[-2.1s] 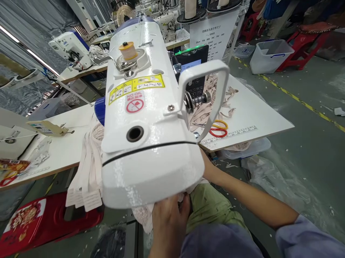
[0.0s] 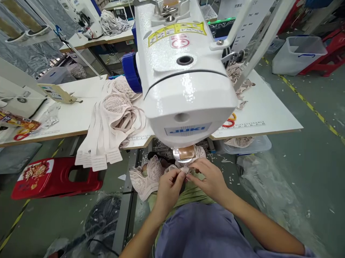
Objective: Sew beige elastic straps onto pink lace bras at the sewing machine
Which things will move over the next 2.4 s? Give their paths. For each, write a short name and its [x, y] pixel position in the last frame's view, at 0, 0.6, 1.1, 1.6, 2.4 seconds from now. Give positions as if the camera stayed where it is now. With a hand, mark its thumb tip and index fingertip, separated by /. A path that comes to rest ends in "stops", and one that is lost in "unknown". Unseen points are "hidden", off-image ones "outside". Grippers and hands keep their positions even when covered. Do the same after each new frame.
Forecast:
red and yellow scissors: [229, 122] [229, 122] [223, 116] [221, 182] [204, 189]
left hand: [184, 171]/[186, 181] [184, 169]/[186, 179] [183, 169]/[182, 179] [180, 167]/[181, 175] [176, 168]/[174, 179]
right hand: [187, 172]/[188, 170] [187, 170]/[186, 171] [225, 119]/[219, 114] [229, 182]/[221, 172] [216, 196]/[208, 183]

